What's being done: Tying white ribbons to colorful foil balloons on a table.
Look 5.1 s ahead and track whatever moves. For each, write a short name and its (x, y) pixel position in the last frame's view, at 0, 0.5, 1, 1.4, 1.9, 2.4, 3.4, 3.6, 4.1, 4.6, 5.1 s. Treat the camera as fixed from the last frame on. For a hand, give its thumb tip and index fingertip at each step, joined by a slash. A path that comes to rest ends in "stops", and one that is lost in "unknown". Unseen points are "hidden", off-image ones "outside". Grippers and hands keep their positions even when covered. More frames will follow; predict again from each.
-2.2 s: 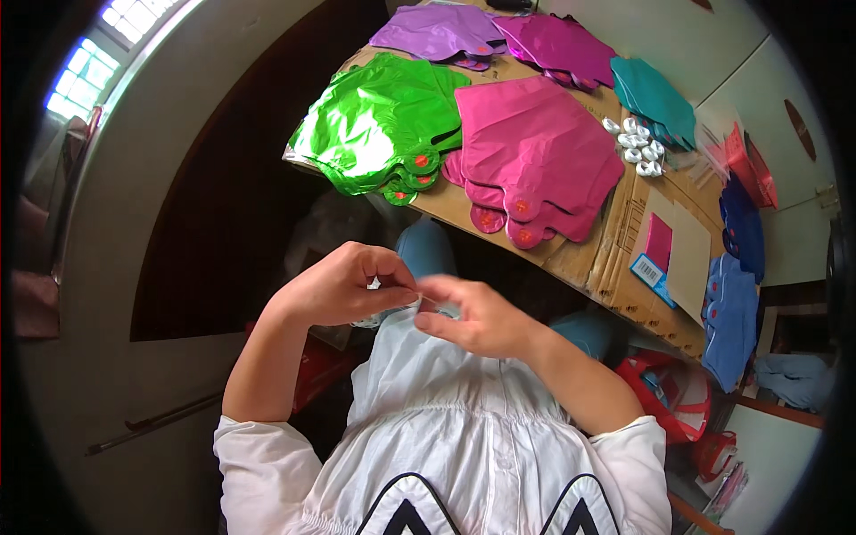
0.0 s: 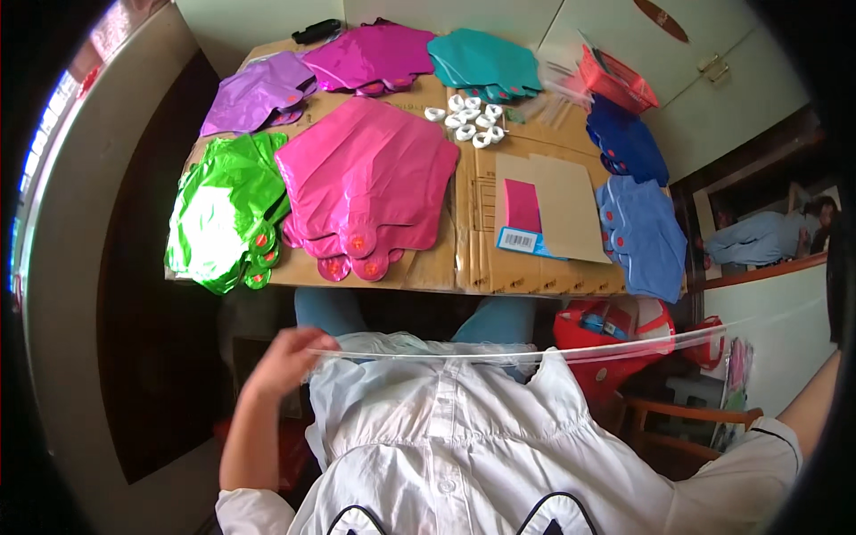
white ribbon: (535, 354) (489, 334) (569, 390) (509, 320) (447, 326) (425, 310) (409, 300) (425, 303) (433, 331) (421, 300) (392, 264)
left hand: (331, 348)/(332, 350) (191, 305)/(197, 321) (145, 401)/(146, 349) (490, 393)/(511, 305) (430, 315)/(450, 299) (419, 339)/(431, 346) (383, 306)/(414, 292) (413, 316)/(434, 304) (413, 343)/(432, 335) (406, 310)/(424, 300) (383, 279)/(401, 260)

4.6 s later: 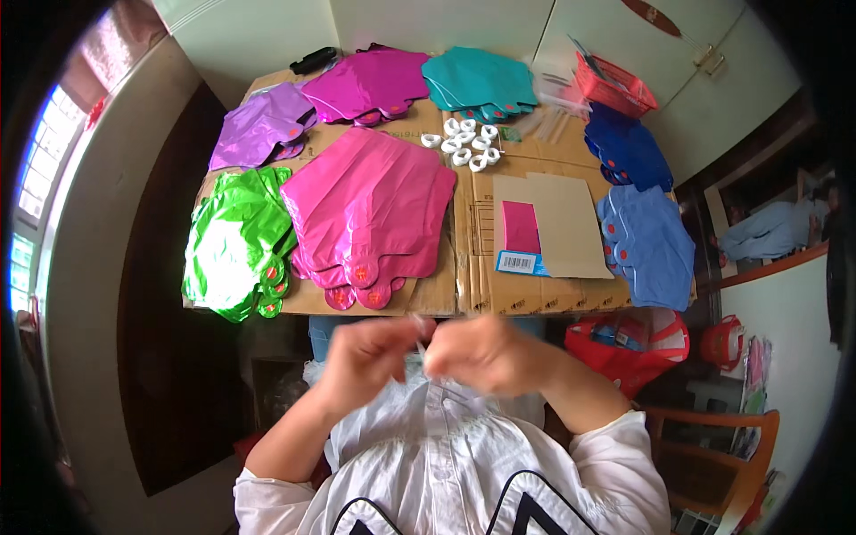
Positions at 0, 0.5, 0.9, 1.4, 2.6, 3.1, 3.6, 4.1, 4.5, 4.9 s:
white ribbon: (420, 329) (390, 296) (429, 365) (441, 353) (436, 368) (439, 331) (403, 297) (443, 322) (440, 322) (450, 337)
left hand: (407, 337)/(424, 327) (383, 311)/(398, 292) (416, 375)/(438, 370) (424, 370)/(442, 355) (423, 384)/(447, 372) (426, 350)/(445, 338) (400, 318)/(423, 301) (434, 335)/(449, 316) (436, 335)/(449, 324) (452, 347)/(458, 344)
right hand: (435, 374)/(442, 371) (435, 372)/(437, 371) (440, 303)/(445, 307) (448, 335)/(455, 337) (441, 314)/(448, 318) (447, 333)/(454, 333) (437, 344)/(447, 345) (450, 297)/(458, 297) (449, 322)/(461, 318) (468, 322)/(465, 301)

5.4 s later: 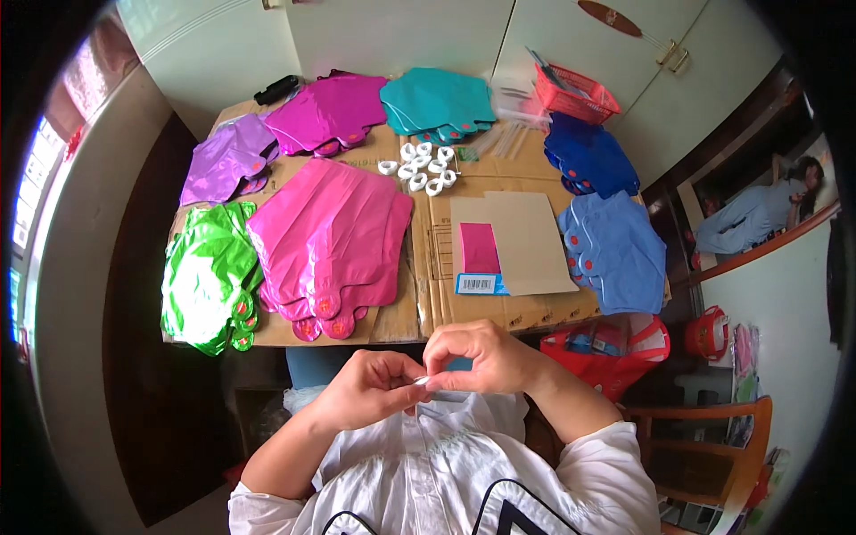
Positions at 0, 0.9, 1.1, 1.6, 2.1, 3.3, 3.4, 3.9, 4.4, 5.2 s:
white ribbon: (423, 381) (469, 174) (465, 176) stops
bundle of white ribbons: (305, 399) (305, 399) (305, 399) (391, 387) (392, 388) (333, 395) (332, 393) (329, 395) (313, 401) (326, 397)
left hand: (427, 390)/(432, 386) (390, 362)/(394, 352) (372, 388)/(379, 383) (316, 414)/(309, 392) (309, 414)/(307, 397) (308, 406)/(303, 393) (313, 407)/(306, 396) (301, 410)/(300, 407) (287, 404)/(287, 401) (292, 413)/(293, 404)
right hand: (433, 382)/(440, 372) (471, 165)/(476, 168) (465, 165)/(471, 165) (496, 309)/(497, 306) (416, 406)/(416, 401) (427, 390)/(432, 388) (419, 378)/(424, 374) (410, 394)/(409, 381) (362, 383)/(363, 379) (366, 370)/(370, 369)

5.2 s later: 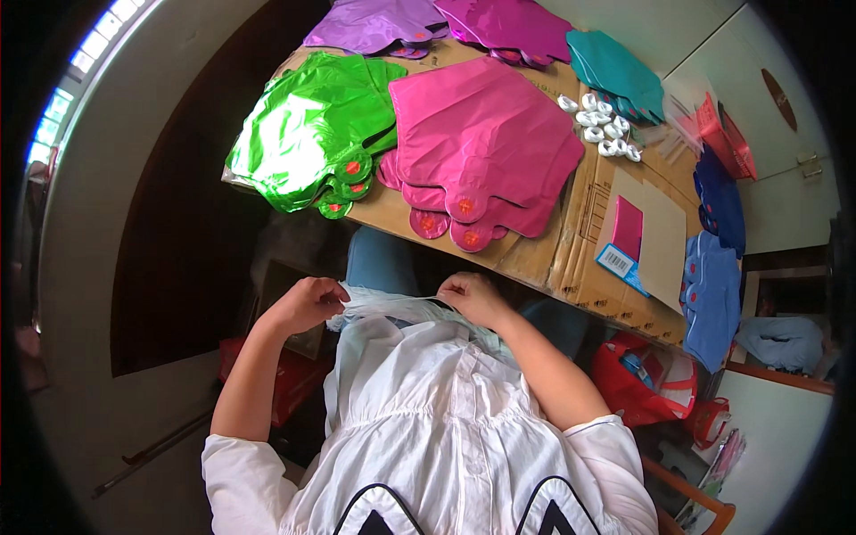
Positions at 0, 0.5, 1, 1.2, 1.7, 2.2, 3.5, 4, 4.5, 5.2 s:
white ribbon: (417, 298) (429, 296) (445, 294) (443, 296) (430, 293) (401, 306) (549, 265) (476, 325) (391, 379) (483, 306)
bundle of white ribbons: (399, 308) (404, 309) (427, 315) (427, 315) (427, 315) (427, 315) (354, 309) (365, 313) stops
left hand: (339, 309)/(344, 300) (327, 317)/(335, 311) (432, 302)/(435, 292) (412, 305)/(414, 299) (374, 296)/(373, 295) (358, 300)/(356, 293) (276, 265)/(279, 266) (213, 257)/(219, 257) (120, 273)/(125, 267) (168, 277)/(166, 249)
right hand: (441, 295)/(443, 295) (448, 291)/(450, 292) (452, 288)/(453, 291) (465, 286)/(463, 291) (486, 300)/(484, 307) (415, 344)/(412, 275) unknown

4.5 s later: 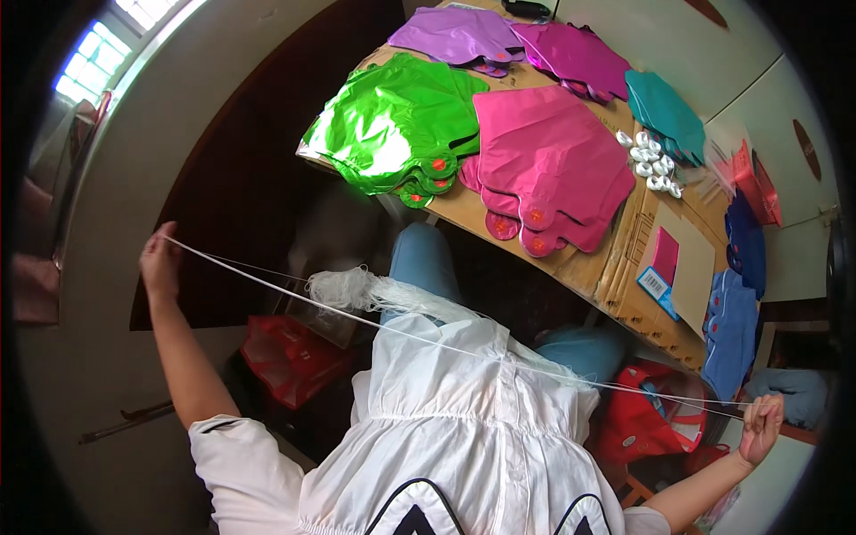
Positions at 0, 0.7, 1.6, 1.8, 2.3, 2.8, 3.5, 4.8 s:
white ribbon: (468, 353) (528, 312) (625, 333) (640, 336) (584, 296) (620, 289) (570, 281) (537, 314)
left hand: (164, 227)/(170, 222) (224, 237)/(225, 209) (608, 359)/(629, 307) (622, 353)/(624, 344) (555, 254)/(561, 245) (603, 281)/(628, 271) (550, 287)/(554, 279) (508, 316)/(501, 324)
right hand: (778, 405)/(766, 416) (780, 394)/(773, 390) (670, 338)/(640, 347) (669, 340)/(638, 343) (610, 365)/(606, 339) (631, 299)/(570, 252) (591, 293)/(579, 291) (564, 308)/(565, 304)

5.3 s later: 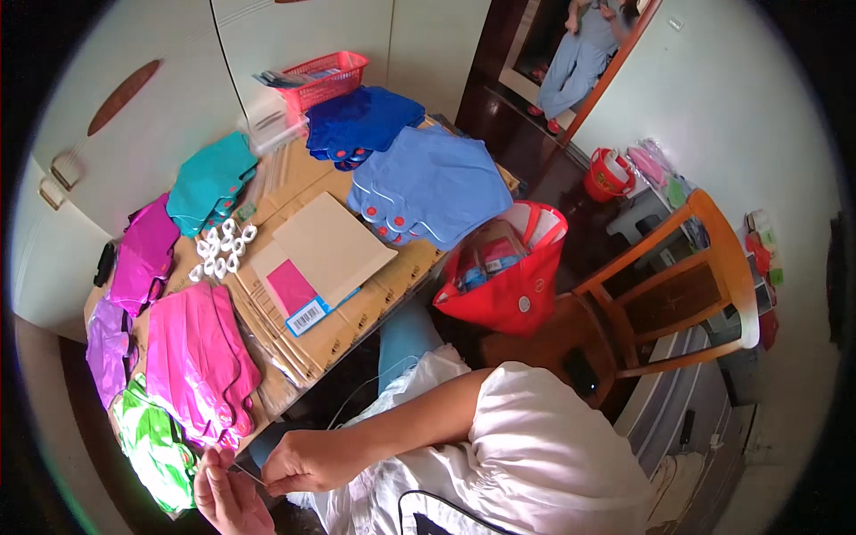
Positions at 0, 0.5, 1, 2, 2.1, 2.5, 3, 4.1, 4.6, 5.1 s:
white ribbon: (249, 473) (290, 471) (310, 459) (297, 463) (297, 460) (295, 462) (296, 453) (309, 460) (300, 461) (303, 472)
red tote bag: (503, 270) (503, 270) (503, 270) (514, 259) (514, 259) (512, 263) (514, 265) (520, 259) stops
left hand: (208, 471)/(206, 447) (287, 468)/(294, 467) (300, 481)/(307, 484) (293, 474)/(299, 475) (293, 471)/(299, 475) (292, 471)/(297, 478) (290, 463)/(295, 470) (312, 464)/(322, 467) (305, 468)/(315, 469) (308, 472)/(318, 476)
right hand: (280, 496)/(289, 487) (306, 474)/(311, 468) (370, 417)/(360, 409) (535, 298)/(533, 296) (529, 296)/(528, 293) (507, 264)/(509, 267) (537, 236)/(534, 235) (318, 462)/(324, 451) (296, 456)/(305, 451) (423, 381)/(433, 378)

